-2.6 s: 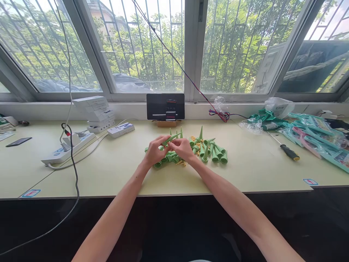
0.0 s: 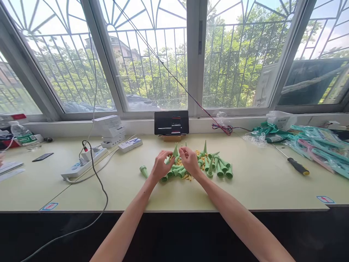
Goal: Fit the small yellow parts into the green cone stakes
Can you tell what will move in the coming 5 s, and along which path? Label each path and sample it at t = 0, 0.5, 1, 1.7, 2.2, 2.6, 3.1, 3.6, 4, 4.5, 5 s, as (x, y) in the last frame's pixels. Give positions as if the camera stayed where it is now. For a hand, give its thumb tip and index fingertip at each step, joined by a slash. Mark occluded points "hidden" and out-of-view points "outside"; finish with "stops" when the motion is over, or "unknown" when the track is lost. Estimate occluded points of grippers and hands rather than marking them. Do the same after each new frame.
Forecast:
green cone stake: (174, 153) (158, 151) (163, 157) (167, 160) stops
green cone stake: (230, 172) (230, 172) (230, 172) (230, 172) (230, 172) (230, 172) (230, 172) (233, 172) (238, 170) stops
left hand: (174, 157)/(174, 156) (162, 154)/(159, 151) (165, 158)/(166, 155) (185, 186)/(190, 184) (187, 178)/(194, 176) (186, 174)/(190, 175) (190, 175)/(193, 171) (189, 175)/(191, 170) (186, 175)/(188, 171) (187, 177)/(187, 173) (188, 165)/(185, 170)
right hand: (180, 150)/(178, 152) (181, 155)/(179, 157) (179, 159)/(179, 161) (183, 154)/(183, 158) (184, 153)/(183, 158) (184, 153)/(181, 155) (199, 176)/(196, 176) (205, 171)/(202, 171) (210, 168)/(208, 170) (208, 170)/(206, 173) (198, 162)/(196, 165)

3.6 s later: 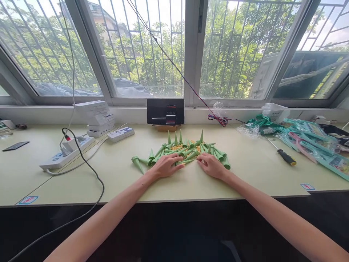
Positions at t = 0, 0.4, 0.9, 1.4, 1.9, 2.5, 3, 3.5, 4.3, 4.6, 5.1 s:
left hand: (183, 166)/(184, 161) (180, 166)/(181, 162) (180, 168)/(180, 164) (182, 156)/(179, 161) (181, 154)/(180, 162) (181, 154)/(177, 163) (180, 154)/(177, 163) (180, 154)/(177, 164) (185, 164)/(179, 168) (185, 162)/(179, 168) (184, 158)/(178, 164)
right hand: (199, 161)/(196, 162) (204, 159)/(202, 161) (202, 161)/(200, 164) (192, 153)/(190, 156) (191, 157)/(190, 160) (192, 156)/(191, 159) (209, 133)/(209, 134) (212, 133)/(211, 133) (191, 154)/(191, 154) (190, 153)/(190, 153) (193, 150)/(191, 151)

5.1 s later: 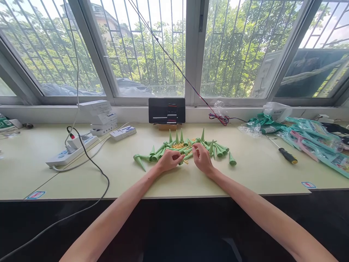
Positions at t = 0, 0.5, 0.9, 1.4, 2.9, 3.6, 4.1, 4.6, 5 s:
green cone stake: (185, 158) (183, 146) (178, 142) (177, 143) (181, 146) stops
left hand: (185, 156)/(179, 162) (180, 147)/(179, 150) (179, 149)/(178, 147) (181, 148)/(177, 148) (183, 152)/(181, 150) stops
right hand: (194, 148)/(192, 150) (193, 148)/(191, 151) (191, 149)/(189, 151) (189, 151)/(189, 149) (188, 152)/(187, 152) (188, 150)/(189, 157) (186, 153)/(187, 153) (186, 154)/(187, 152) (187, 152)/(187, 157)

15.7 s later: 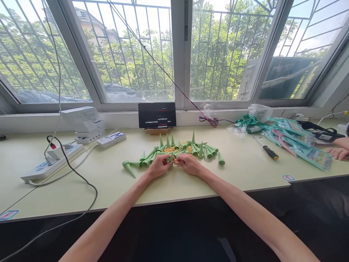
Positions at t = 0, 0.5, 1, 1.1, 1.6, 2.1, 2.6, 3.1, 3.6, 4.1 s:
green cone stake: (171, 158) (171, 157) (147, 137) (146, 138) (146, 141) (147, 144) (148, 147) (148, 147) (148, 147) hidden
green cone stake: (128, 168) (128, 168) (128, 168) (128, 168) (128, 168) (128, 168) (128, 168) (128, 168) (126, 170) (148, 152)
left hand: (174, 162)/(173, 163) (175, 161)/(174, 162) (154, 140)/(152, 142) (151, 141)/(150, 142) (151, 143)/(150, 145) (154, 147)/(149, 147) (145, 147)/(141, 144) (131, 162)/(127, 163) (130, 161)/(127, 163) (156, 149)/(155, 148)

